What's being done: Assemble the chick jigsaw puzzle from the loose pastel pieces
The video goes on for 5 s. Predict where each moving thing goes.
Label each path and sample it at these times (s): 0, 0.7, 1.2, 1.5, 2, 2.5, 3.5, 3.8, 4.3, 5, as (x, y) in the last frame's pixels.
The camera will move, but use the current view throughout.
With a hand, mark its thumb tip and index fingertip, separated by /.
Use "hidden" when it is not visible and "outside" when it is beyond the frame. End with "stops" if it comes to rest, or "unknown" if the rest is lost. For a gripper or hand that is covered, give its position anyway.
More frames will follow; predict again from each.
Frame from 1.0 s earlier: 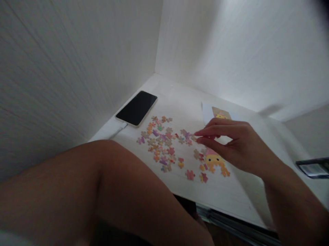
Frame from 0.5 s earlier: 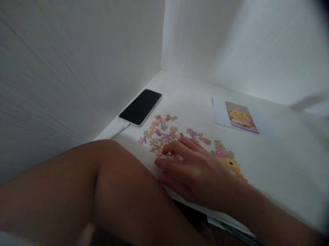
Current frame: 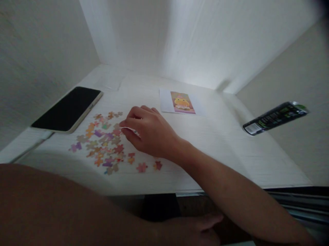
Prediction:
left hand: outside/(208, 237) (253, 227)/(250, 219) (244, 241)/(251, 232) (243, 239)/(250, 232) (243, 225)/(253, 207) (243, 224)/(253, 203) (241, 224)/(255, 213) (240, 230)/(256, 219) (238, 230)/(257, 219) (242, 229)/(255, 217)
right hand: (124, 128)/(122, 128) (139, 115)/(135, 118) (136, 117)/(132, 119) (134, 119)/(130, 121) (138, 117)/(135, 119) (140, 116)/(137, 119) (137, 117)/(134, 119) (137, 118)/(134, 119) (135, 118)/(132, 119) (137, 116)/(132, 118)

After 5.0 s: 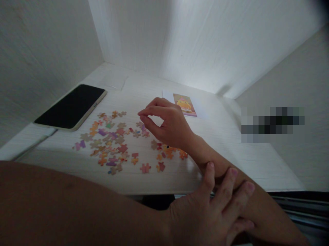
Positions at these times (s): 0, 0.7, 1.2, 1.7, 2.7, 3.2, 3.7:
left hand: (243, 230)/(256, 219) (250, 221)/(255, 208) (253, 214)/(254, 188) unknown
right hand: (144, 117)/(138, 118) (155, 108)/(149, 112) (156, 107)/(151, 111) (154, 108)/(150, 111) (149, 114)/(147, 115) (153, 112)/(151, 110) (154, 113)/(151, 112)

